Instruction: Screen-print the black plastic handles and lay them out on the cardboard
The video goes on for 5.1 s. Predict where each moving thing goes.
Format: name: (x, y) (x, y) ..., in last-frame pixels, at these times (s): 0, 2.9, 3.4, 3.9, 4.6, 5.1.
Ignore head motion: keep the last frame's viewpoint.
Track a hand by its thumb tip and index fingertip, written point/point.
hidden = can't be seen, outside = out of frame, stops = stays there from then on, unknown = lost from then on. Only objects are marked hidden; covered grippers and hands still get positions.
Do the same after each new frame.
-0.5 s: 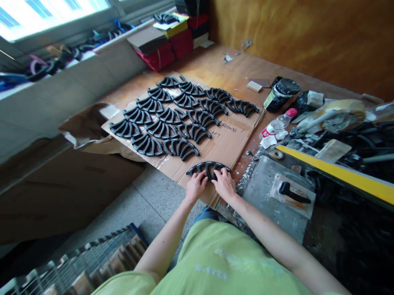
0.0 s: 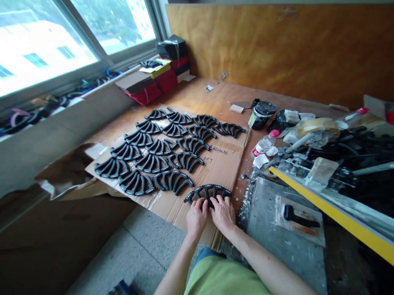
bunch of black plastic handles: (207, 193) (230, 144) stops
hinged screen-printing frame: (336, 215) (285, 235) (288, 238) (338, 205) (260, 169) (260, 169)
small ink-covered squeegee: hidden (319, 238) (318, 208) (340, 181) stops
curved black plastic handle: (300, 219) hidden hidden (309, 224) (219, 201) (256, 242)
left hand: (205, 200)/(205, 199) (265, 222)/(255, 206) (274, 230)/(258, 207) (313, 204)/(301, 191) (222, 207)/(216, 216) (278, 203)/(269, 196)
right hand: (213, 207)/(211, 199) (318, 238)/(308, 237) (309, 211)/(307, 197) (320, 226)/(319, 218) outside/(386, 285) (328, 241)/(323, 231)

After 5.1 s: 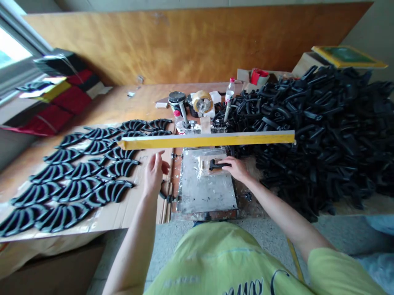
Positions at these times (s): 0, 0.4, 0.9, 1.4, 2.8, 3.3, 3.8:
hinged screen-printing frame: (208, 141) (212, 163) (211, 179) (211, 179) (201, 146) (201, 146) (214, 174)
small ink-covered squeegee: (206, 125) (206, 125) (204, 149) (205, 165) (203, 129) stops
curved black plastic handle: (219, 166) hidden hidden hidden (151, 191) (149, 190) (145, 189)
curved black plastic handle: hidden hidden hidden hidden (253, 157) (209, 163) hidden
left hand: (160, 156)/(166, 157) (157, 153)/(171, 153) (183, 181)/(182, 174) (183, 181)/(181, 175) (156, 193)/(157, 202) (161, 154)/(165, 158) (166, 161)/(176, 161)
right hand: (225, 167)/(220, 163) (222, 165)/(217, 162) (208, 152)/(206, 152) (212, 163)/(207, 165) (253, 169)/(248, 169) (213, 167)/(210, 167) (232, 152)/(227, 146)

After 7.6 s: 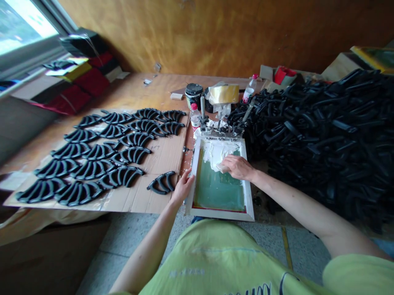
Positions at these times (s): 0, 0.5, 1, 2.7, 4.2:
hinged screen-printing frame: (220, 176) (221, 177) (244, 137) (226, 177) (246, 149)
small ink-covered squeegee: (223, 166) (220, 160) (225, 131) stops
left hand: (194, 176)/(193, 170) (194, 175)/(192, 168) (175, 133)/(189, 133) (186, 164)/(192, 163) (175, 134)/(188, 133)
right hand: (227, 166)/(224, 167) (221, 160)/(217, 155) (242, 151)/(243, 147) unknown

